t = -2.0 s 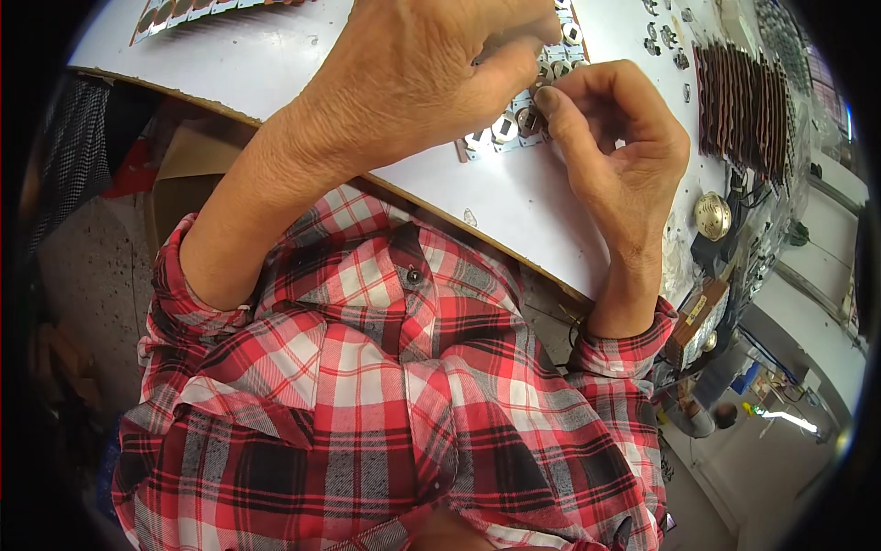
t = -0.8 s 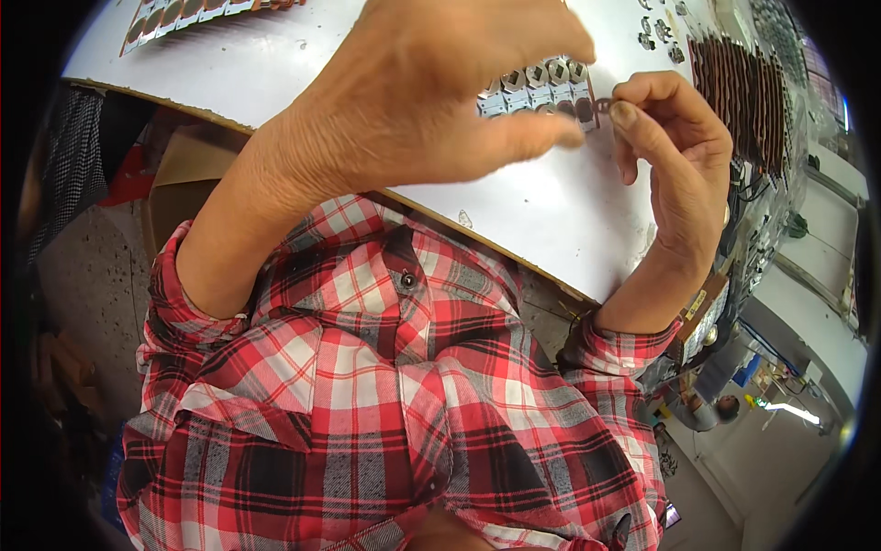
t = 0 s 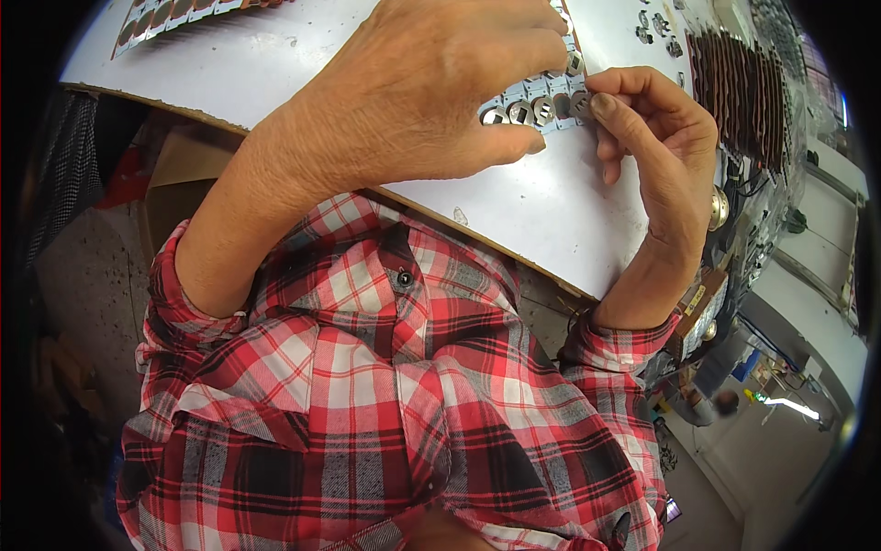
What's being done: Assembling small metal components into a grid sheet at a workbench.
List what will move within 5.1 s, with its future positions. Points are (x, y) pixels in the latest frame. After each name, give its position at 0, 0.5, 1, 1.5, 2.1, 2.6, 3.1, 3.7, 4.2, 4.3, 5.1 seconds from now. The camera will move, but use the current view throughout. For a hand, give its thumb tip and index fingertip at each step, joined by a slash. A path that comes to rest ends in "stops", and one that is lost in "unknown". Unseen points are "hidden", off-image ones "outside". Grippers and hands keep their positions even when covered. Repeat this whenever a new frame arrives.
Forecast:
grid sheet with silver metal components: (509, 55) (509, 53) (509, 54) (510, 55) (510, 55) (484, 51) (488, 57) (490, 56) (486, 44) stops
small round metal component: (582, 102) (585, 100) (608, 93) (576, 99) (557, 104) (541, 109) (548, 117) (544, 120) (569, 135) (566, 147) (554, 133)
right hand: (597, 96)/(588, 81) (605, 88)/(593, 68) (614, 97)/(615, 80) (591, 101)/(585, 79) (618, 88)/(621, 69) (549, 132)/(554, 93) (546, 137)/(560, 103) (545, 146)/(559, 113) (549, 157)/(566, 126) (560, 163)/(571, 136) (567, 139)/(570, 119)

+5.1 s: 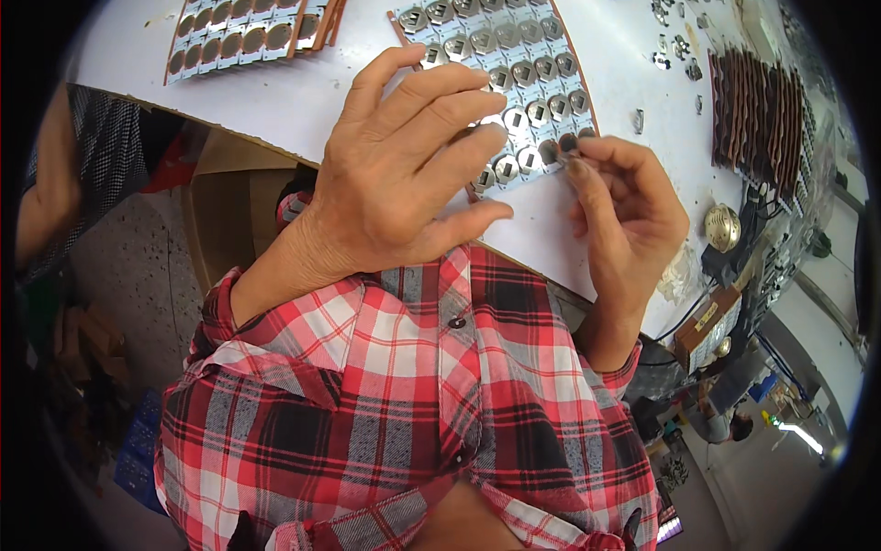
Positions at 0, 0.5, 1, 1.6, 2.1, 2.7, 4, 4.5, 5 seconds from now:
small round metal component: (569, 158) (553, 151) (547, 150) (567, 144) (543, 154) (548, 150) (530, 197) (552, 181) (551, 187)
left hand: (477, 192)/(493, 138) (477, 183)/(511, 143) (482, 175)/(520, 147) (477, 173)/(514, 141) (477, 177)/(508, 145) (481, 173)/(510, 140) (509, 193)/(499, 189) (523, 189)/(519, 176) (517, 199)/(522, 183)
right hand: (579, 164)/(583, 146) (564, 156)/(569, 141) (562, 153)/(559, 139) (573, 144)/(578, 124) (552, 161)/(557, 143) (558, 153)/(566, 132) (539, 194)/(540, 182) (568, 176)/(598, 179) (558, 191)/(566, 166)

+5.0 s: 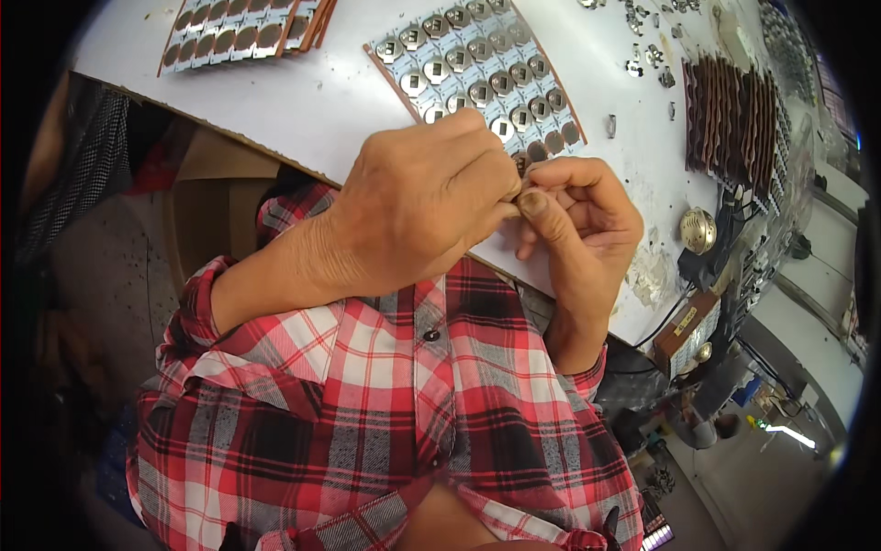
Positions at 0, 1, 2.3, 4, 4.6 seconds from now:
small round metal component: (522, 187) (529, 157) stops
small round metal component: (611, 127) (611, 127) (613, 128) (566, 173) (549, 156)
left hand: (490, 203)/(493, 185) (470, 189)/(500, 153) (463, 185)/(492, 154) stops
right hand: (529, 194)/(538, 170) (549, 162)/(548, 145) (615, 139)/(618, 128) (568, 181)/(575, 160) (561, 154)/(566, 134)

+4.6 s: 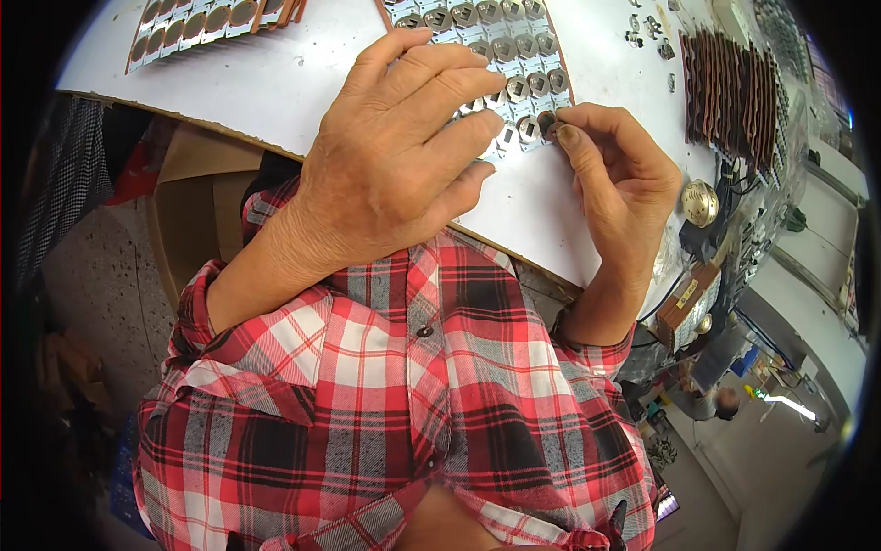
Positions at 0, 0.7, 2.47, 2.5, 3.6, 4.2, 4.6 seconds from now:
grid sheet with silver metal components: (480, 56) (487, 56) (460, 55) (458, 56) (458, 57) (463, 55) (482, 47)
small round metal component: (527, 129) (527, 129) (527, 129) (527, 129) (527, 129) (527, 129) (491, 128)
small round metal component: (553, 128) (549, 129) (515, 131) stops
small round metal component: (672, 83) (672, 83) (536, 129) (536, 129) (542, 131) (536, 129) (535, 130)
left hand: (462, 162)/(494, 124) (466, 164)/(513, 121) (467, 155)/(490, 128) (466, 155)/(488, 128) (464, 146)/(483, 118) (339, 121)/(318, 43) (398, 45)/(389, 4)
right hand: (563, 126)/(567, 106) (563, 136)/(556, 118) (557, 135)/(564, 121) (558, 135)/(564, 119) (552, 132)/(551, 109) (556, 133)/(576, 101) (538, 146)/(566, 94)

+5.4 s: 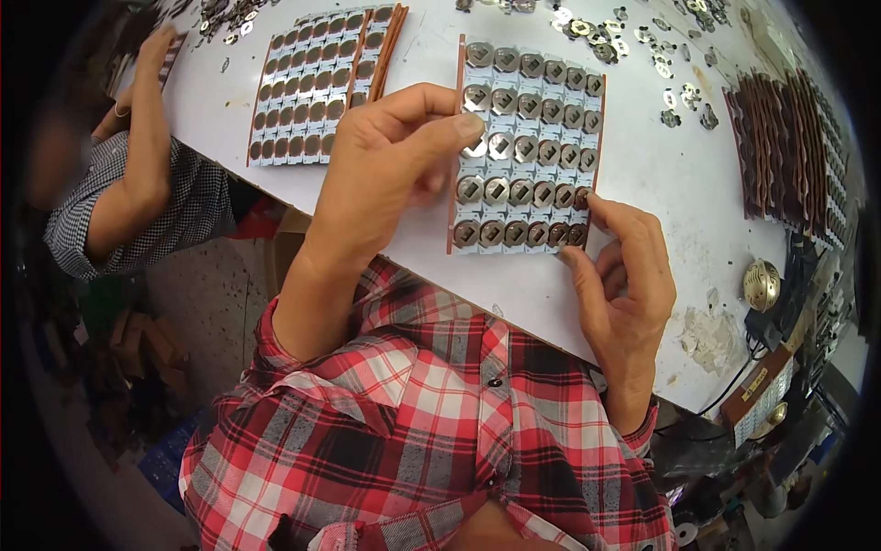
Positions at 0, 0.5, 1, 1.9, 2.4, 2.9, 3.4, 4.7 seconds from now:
grid sheet with silver metal components: (530, 152) (545, 152) (544, 158) (807, 96) (824, 158) hidden hidden hidden
grid sheet with bare brown circles: (306, 88) (306, 88) (306, 88) (306, 88) (306, 88) (306, 88) (316, 85) (551, 223)
small round metal component: (538, 234) (556, 239) (560, 240) hidden hidden hidden hidden hidden
small round metal component: (559, 234) (577, 243) (576, 247) hidden hidden hidden hidden hidden
left hand: (465, 120)/(476, 114) (466, 127)/(480, 124) (474, 134)/(488, 124) outside (804, 83)/(773, 85) (330, 92)/(265, 67) (267, 87)/(266, 95) (534, 194)/(505, 76)
right hand: (575, 250)/(596, 199) (594, 241)/(615, 192) (595, 233)/(614, 191) (595, 232)/(615, 203) (572, 232)/(588, 217) (588, 240)/(591, 233) (595, 224)/(600, 220) (661, 224)/(664, 211)

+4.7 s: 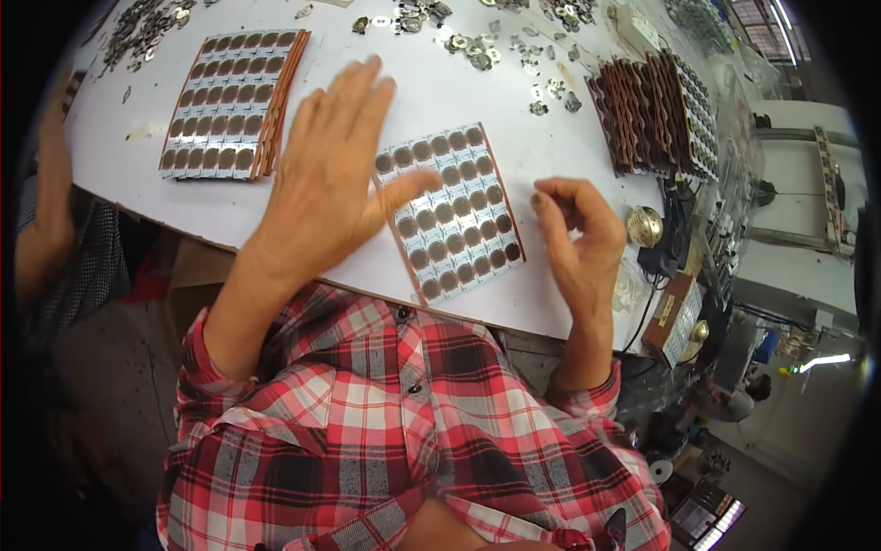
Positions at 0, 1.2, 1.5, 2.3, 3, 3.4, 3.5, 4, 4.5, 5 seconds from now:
small round metal component: (538, 107) (538, 107) (519, 106) (529, 121) (539, 131) (536, 124) (532, 123) (523, 128) (518, 135) (485, 164)
left hand: (427, 189)/(396, 88) (398, 250)/(399, 180) (398, 251)/(396, 181) (514, 109)/(514, 97) (518, 139)/(532, 119) (513, 126)/(520, 108) (513, 124)/(520, 107) (504, 109)/(509, 95) (464, 75)/(462, 68) (442, 176)/(443, 152)
right hand: (542, 196)/(543, 184) (542, 139)/(538, 130) (537, 129)/(535, 109) (537, 133)/(542, 123) (538, 140)/(539, 117) (525, 140)/(542, 121) (522, 143)/(542, 125) (527, 142)/(538, 134) (529, 133)/(518, 119) (500, 159)/(494, 142)

